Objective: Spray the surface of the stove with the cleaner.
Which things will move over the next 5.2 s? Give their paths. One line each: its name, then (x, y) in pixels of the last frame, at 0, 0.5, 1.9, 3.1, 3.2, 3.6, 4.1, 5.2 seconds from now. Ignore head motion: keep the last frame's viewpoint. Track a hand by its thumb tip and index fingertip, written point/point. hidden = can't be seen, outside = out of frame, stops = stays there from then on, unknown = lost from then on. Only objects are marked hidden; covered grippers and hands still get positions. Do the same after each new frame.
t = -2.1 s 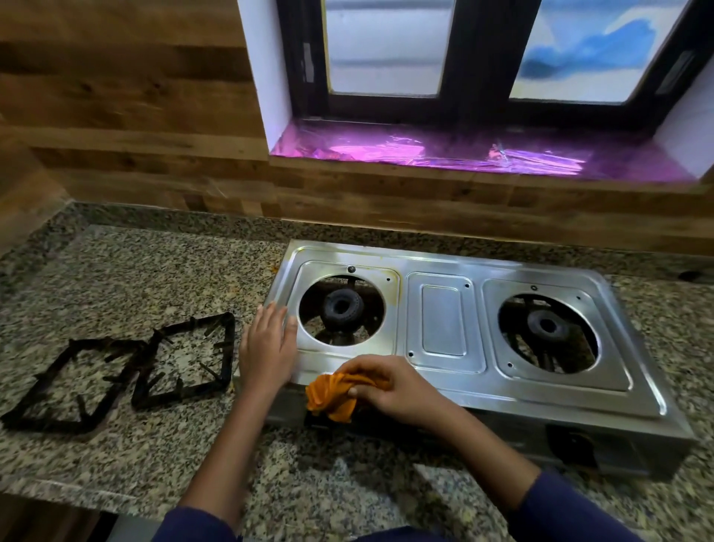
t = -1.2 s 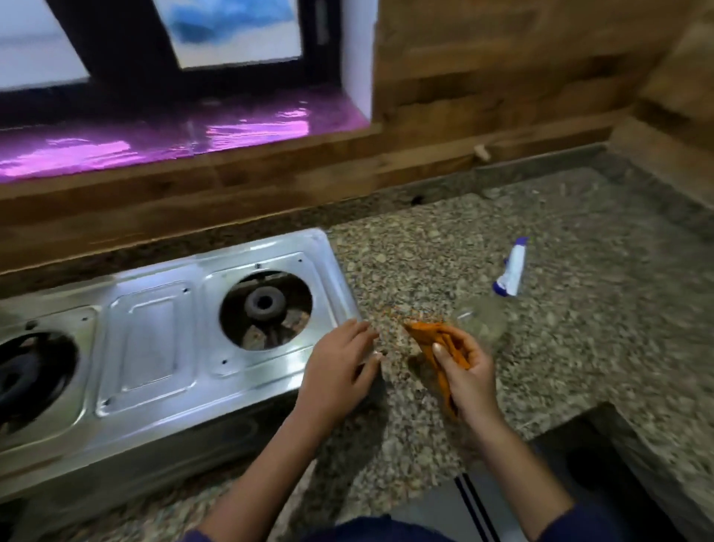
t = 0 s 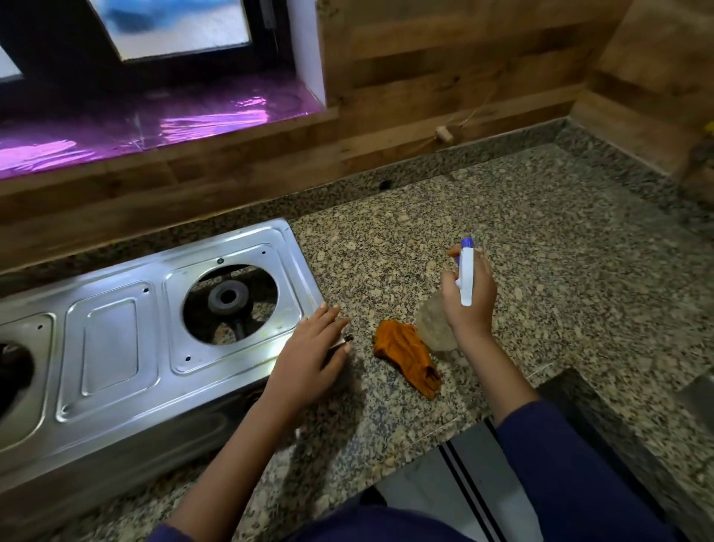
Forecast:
clear spray bottle with white and blue nozzle: (446, 310) (361, 375) (76, 536) (176, 479) (200, 473) (264, 504) (351, 494) (342, 431)
left hand: (350, 345)/(346, 317) (231, 388)/(238, 352) outside outside outside (111, 407)/(110, 363) (183, 380)/(185, 332) (195, 377)/(188, 336)
right hand: (450, 271)/(450, 260) (317, 329)/(304, 311) outside (103, 427)/(97, 420) (129, 419)/(117, 420) (191, 457)/(185, 456) (314, 413)/(303, 434) (305, 357)/(290, 346)

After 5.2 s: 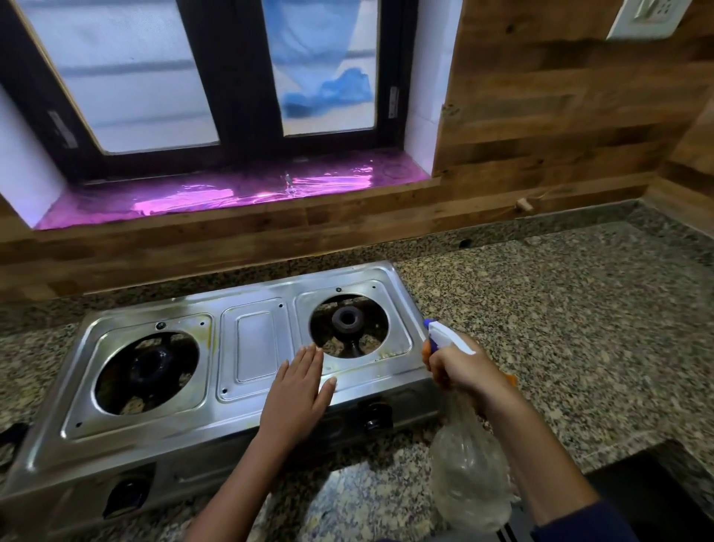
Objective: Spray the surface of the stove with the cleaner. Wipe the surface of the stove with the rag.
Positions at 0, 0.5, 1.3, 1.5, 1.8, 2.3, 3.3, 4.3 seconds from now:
orange rag: (510, 381) (510, 381) (510, 381) (510, 381) (510, 381) (483, 389) (439, 347) (497, 365)
clear spray bottle with white and blue nozzle: (465, 444) (484, 436) (574, 356) stops
left hand: (333, 378)/(320, 345) (335, 376)/(319, 346) (422, 366)/(410, 340) (419, 367)/(409, 341) (419, 367)/(409, 342) (420, 366)/(410, 340) (427, 323)/(445, 330) (480, 342)/(483, 346)
right hand: (439, 370)/(429, 358) (433, 375)/(435, 370) (550, 317)/(557, 311) (548, 338)/(568, 329) (533, 381)/(548, 385) (491, 373)/(492, 382) (455, 338)/(446, 329) (517, 317)/(511, 322)

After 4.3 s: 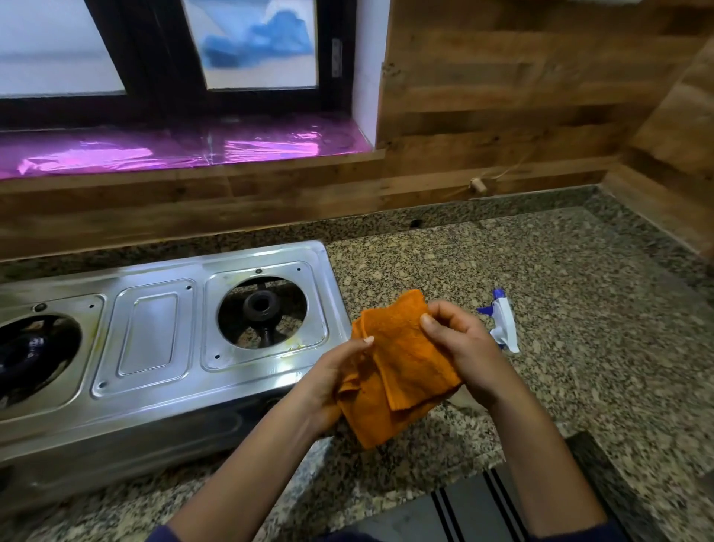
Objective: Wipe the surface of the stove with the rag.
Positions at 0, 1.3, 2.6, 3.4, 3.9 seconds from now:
orange rag: (396, 367) (391, 378) (429, 353) (395, 365) (354, 379)
left hand: (380, 341)/(392, 342) (351, 334)/(384, 371) (390, 309)/(398, 326) (376, 399)/(378, 337) (339, 388)/(328, 393)
right hand: (419, 315)/(411, 321) (438, 336)/(411, 333) (440, 311)/(444, 313) (401, 394)/(400, 333) (363, 351)/(368, 334)

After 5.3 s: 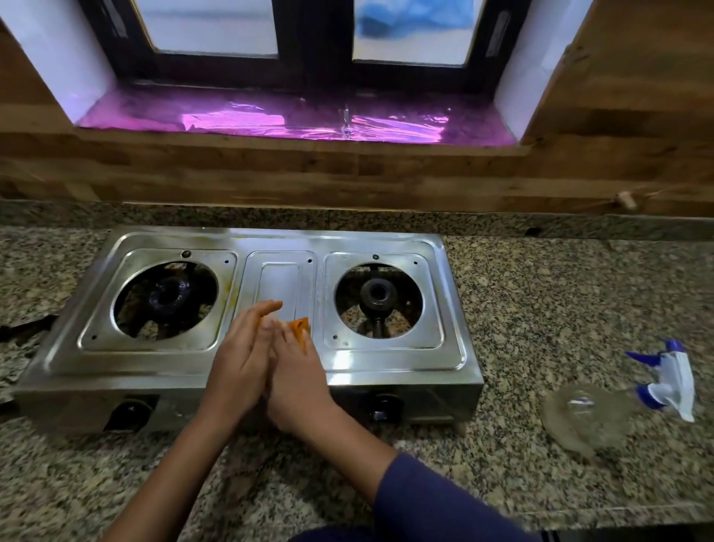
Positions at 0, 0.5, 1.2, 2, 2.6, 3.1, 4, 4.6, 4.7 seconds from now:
orange rag: (297, 333) (450, 312) (360, 226) (284, 309) (260, 270) (191, 218) (40, 333) (101, 372) (182, 348)
left hand: (268, 319)/(282, 303) (336, 333)/(329, 312) (332, 328)/(327, 306) (232, 341)/(237, 319) (95, 327)/(111, 305) (76, 316)/(88, 293) outside/(24, 280) outside/(34, 311) outside/(40, 314)
right hand: (257, 372)/(262, 320) (431, 322)/(446, 294) (338, 233)/(348, 217) (288, 335)/(272, 304) (223, 274)/(259, 257) (167, 228)/(183, 209) (39, 364)/(27, 335) (110, 352)/(103, 337) (193, 331)/(180, 319)

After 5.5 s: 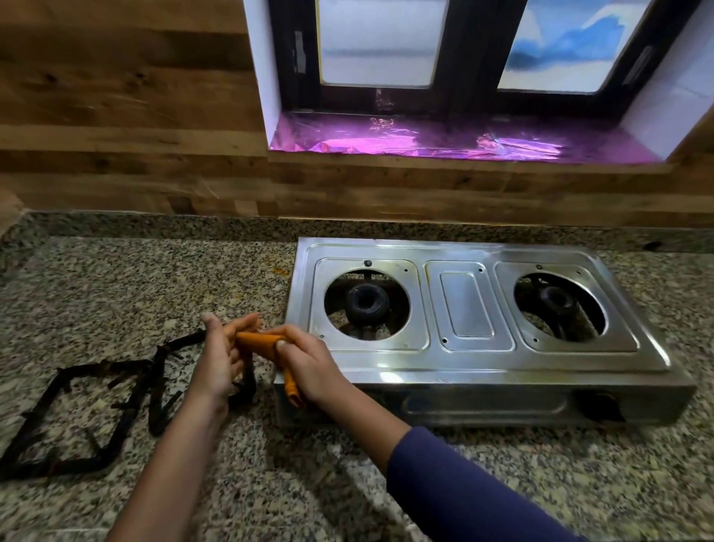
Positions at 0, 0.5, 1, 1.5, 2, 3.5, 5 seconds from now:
orange rag: (273, 358) (274, 408) (316, 312) (246, 370) (303, 335) (424, 382) (432, 259)
left hand: (208, 311)/(259, 311) (199, 302)/(255, 306) (210, 317)/(264, 320) (158, 307)/(222, 309) (197, 322)/(259, 321) (282, 291)/(308, 299) (378, 330)/(349, 320)
right hand: (281, 344)/(267, 340) (280, 387)/(261, 383) (322, 294)/(304, 288) (253, 350)/(227, 345) (311, 310)/(292, 305) (412, 354)/(413, 366) (415, 244)/(409, 239)

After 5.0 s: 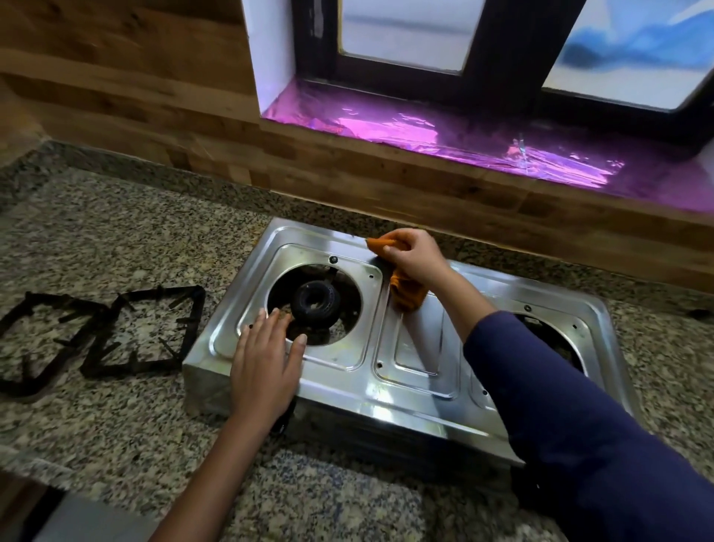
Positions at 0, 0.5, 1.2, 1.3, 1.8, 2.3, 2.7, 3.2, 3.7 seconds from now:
orange rag: (399, 272) (345, 430) (258, 409) (258, 418) (308, 376) (194, 422) (505, 445) (503, 409) (350, 436)
left hand: (302, 336)/(287, 316) (286, 326)/(286, 310) (222, 330)/(230, 317) (219, 329)/(230, 317) (157, 326)/(199, 320) (117, 310)/(173, 310) (338, 356)/(347, 338) (384, 394)/(388, 369) (351, 343)/(372, 343)
right hand: (384, 250)/(381, 243) (323, 412)/(309, 403) (242, 392)/(233, 377) (242, 396)/(236, 381) (302, 338)/(298, 340) (205, 419)/(200, 411) (508, 426)/(511, 410) (505, 417)/(502, 398) (344, 421)/(336, 404)

